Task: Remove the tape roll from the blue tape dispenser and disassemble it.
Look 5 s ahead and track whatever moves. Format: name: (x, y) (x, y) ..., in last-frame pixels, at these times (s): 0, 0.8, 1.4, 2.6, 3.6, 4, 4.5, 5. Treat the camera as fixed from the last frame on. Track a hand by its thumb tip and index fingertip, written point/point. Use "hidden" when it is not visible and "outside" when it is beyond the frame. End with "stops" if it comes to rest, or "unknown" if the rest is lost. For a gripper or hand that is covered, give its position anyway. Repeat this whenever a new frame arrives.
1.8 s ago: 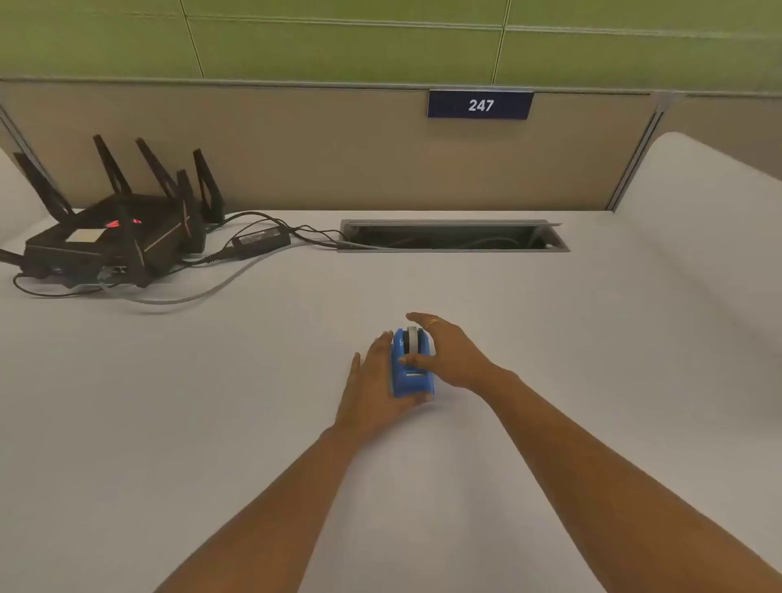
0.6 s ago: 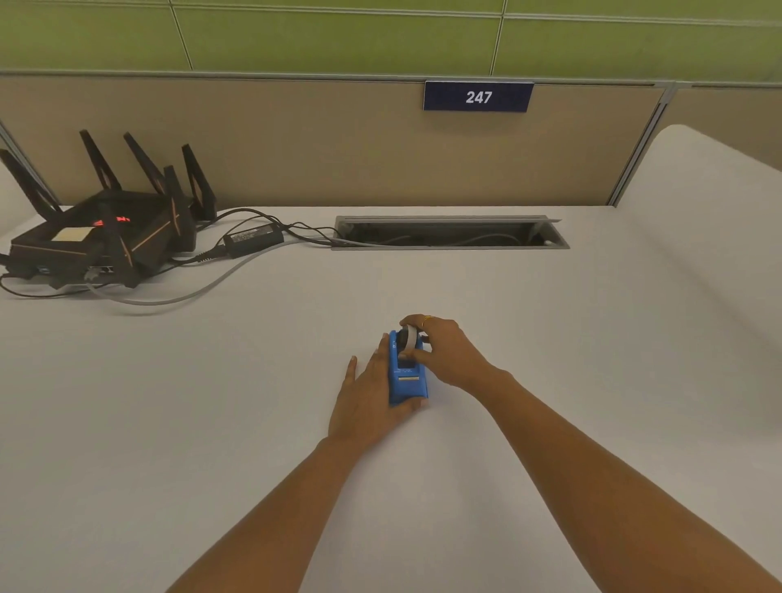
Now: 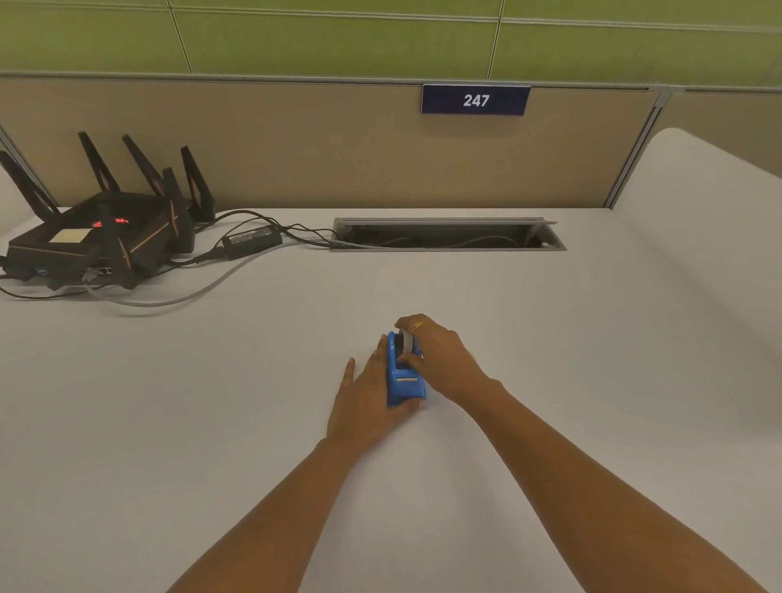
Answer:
white tape roll: (407, 342) (427, 333) (452, 376) (454, 397) (450, 403) (427, 408) stops
black tape spool core: (400, 342) (422, 333) (455, 380) (453, 395) (477, 396) (486, 396) stops
left hand: (423, 394)/(396, 339) (425, 393)/(393, 334) (453, 405)/(446, 360) (447, 396)/(441, 383) (449, 394)/(446, 382) (454, 410)/(438, 388) stops
right hand: (401, 353)/(396, 320) (411, 345)/(425, 317) (436, 373)/(445, 367) (450, 397)/(455, 374) (457, 402)/(449, 384) (485, 398)/(486, 383) stops

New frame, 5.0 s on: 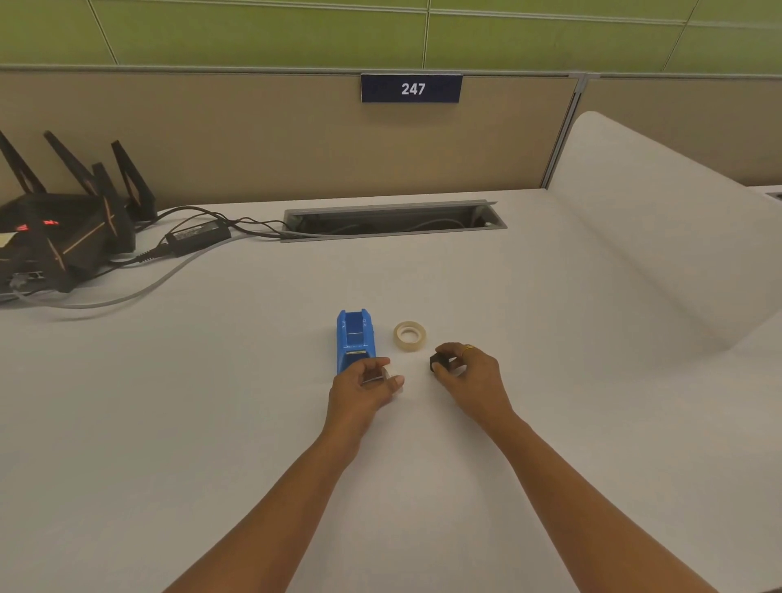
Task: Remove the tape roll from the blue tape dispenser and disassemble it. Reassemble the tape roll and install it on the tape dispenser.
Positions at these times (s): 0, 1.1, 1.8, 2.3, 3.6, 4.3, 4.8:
white tape roll: (376, 375) (404, 384) stops
black tape spool core: (439, 362) (444, 364) (395, 338) (367, 330) (371, 334) (375, 331) (369, 334)
beige tape roll: (409, 335) (409, 335) (410, 335) (410, 335) (386, 323) (372, 331) (369, 334)
left hand: (404, 377)/(392, 359) (422, 388)/(408, 356) (394, 335)/(388, 325) (367, 326)/(365, 322) (375, 332)/(365, 307) (372, 338)/(362, 307) (360, 324)/(367, 313)
right hand: (435, 363)/(436, 351) (430, 367)/(444, 343) (392, 347)/(398, 321) (403, 344)/(413, 316) (384, 330)/(388, 311) (368, 346)/(372, 309) (359, 353)/(363, 311)

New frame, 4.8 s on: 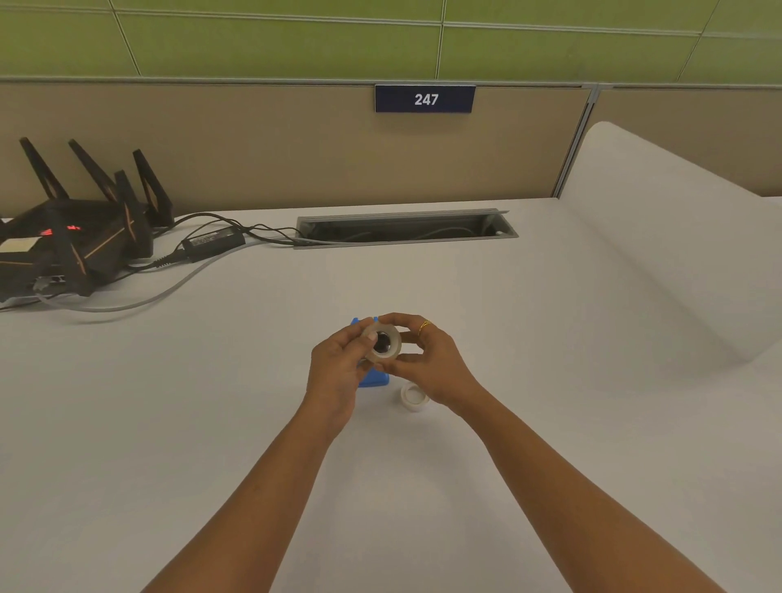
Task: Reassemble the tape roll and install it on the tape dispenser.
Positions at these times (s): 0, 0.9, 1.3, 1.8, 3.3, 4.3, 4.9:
beige tape roll: (382, 342) (381, 342) (381, 340) (379, 340) (374, 331) (364, 337) (367, 339)
right hand: (373, 361)/(377, 320) (383, 342)/(379, 339) (385, 337)/(377, 335) (383, 335)/(374, 332) (366, 351)/(378, 315) (359, 358)/(370, 323) (363, 361)/(374, 325)

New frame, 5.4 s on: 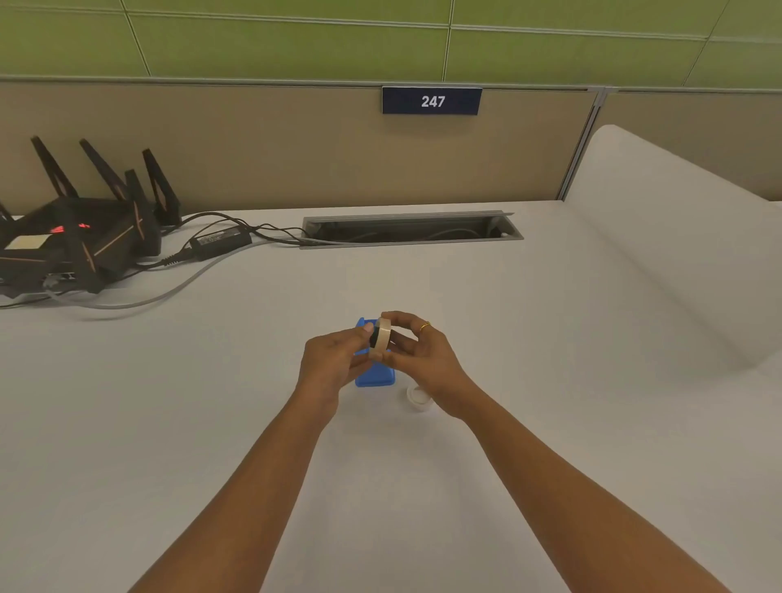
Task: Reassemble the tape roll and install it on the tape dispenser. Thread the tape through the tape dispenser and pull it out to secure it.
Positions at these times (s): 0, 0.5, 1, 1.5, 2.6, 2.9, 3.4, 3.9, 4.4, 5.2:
black tape spool core: (374, 336) (376, 315) (367, 324) stops
beige tape roll: (381, 336) (382, 316) (372, 324) stops
left hand: (369, 324)/(375, 330) (370, 343)/(346, 317) (388, 370)/(366, 327) (387, 369)/(365, 328) (358, 331)/(354, 315) (358, 332)/(356, 316) (358, 332)/(361, 318) (357, 341)/(354, 322) (359, 340)/(355, 321) (384, 359)/(357, 315)
right hand: (373, 356)/(379, 319) (374, 331)/(383, 297) (370, 337)/(370, 306) (372, 340)/(370, 310) (375, 340)/(371, 314) (373, 343)/(370, 314) (369, 348)/(375, 303) (371, 342)/(382, 313) (369, 342)/(379, 313) (364, 341)/(368, 313)

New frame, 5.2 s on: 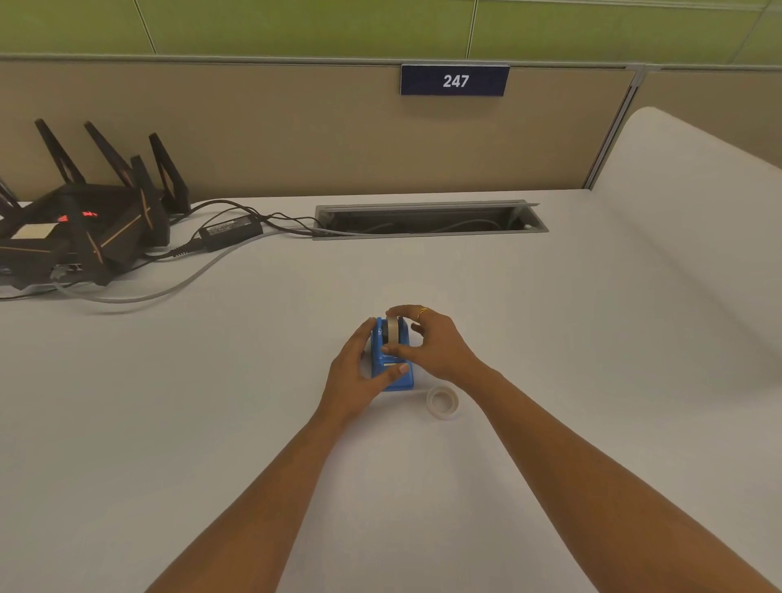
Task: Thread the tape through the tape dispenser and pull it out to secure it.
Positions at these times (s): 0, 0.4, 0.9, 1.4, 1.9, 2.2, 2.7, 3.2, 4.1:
left hand: (403, 363)/(375, 315) (403, 362)/(375, 317) (403, 362)/(375, 315) (402, 362)/(375, 317) (402, 363)/(376, 316) (404, 363)/(377, 316) (403, 362)/(380, 317) (403, 362)/(380, 317) (391, 341)/(386, 310)
right hand: (382, 343)/(387, 313) (391, 324)/(389, 310) (385, 335)/(390, 313) (389, 340)/(393, 307) (390, 329)/(393, 308) (387, 343)/(392, 312) (389, 336)/(395, 309) (393, 324)/(396, 306) (391, 333)/(389, 312)

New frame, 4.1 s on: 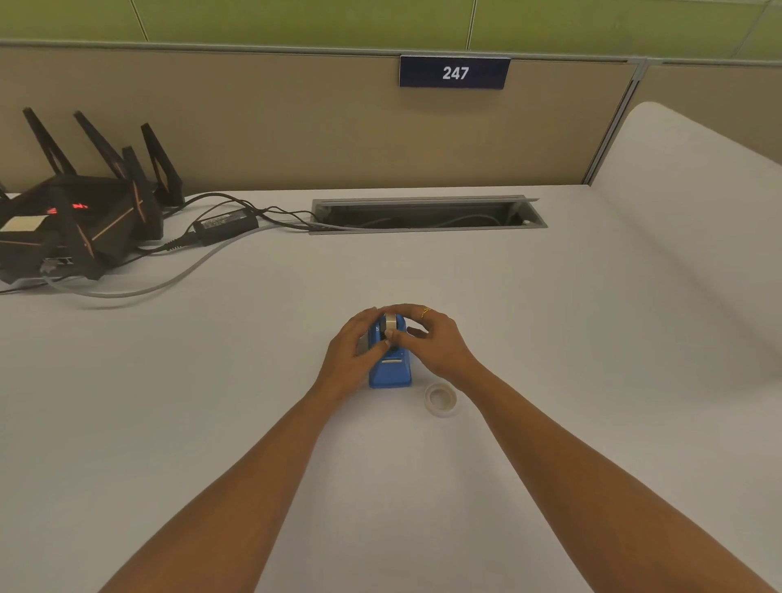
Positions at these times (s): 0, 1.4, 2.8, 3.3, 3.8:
right hand: (389, 330)/(387, 308) (393, 329)/(390, 311) (389, 309)/(390, 307) (390, 319)/(387, 312) (393, 311)/(390, 312)

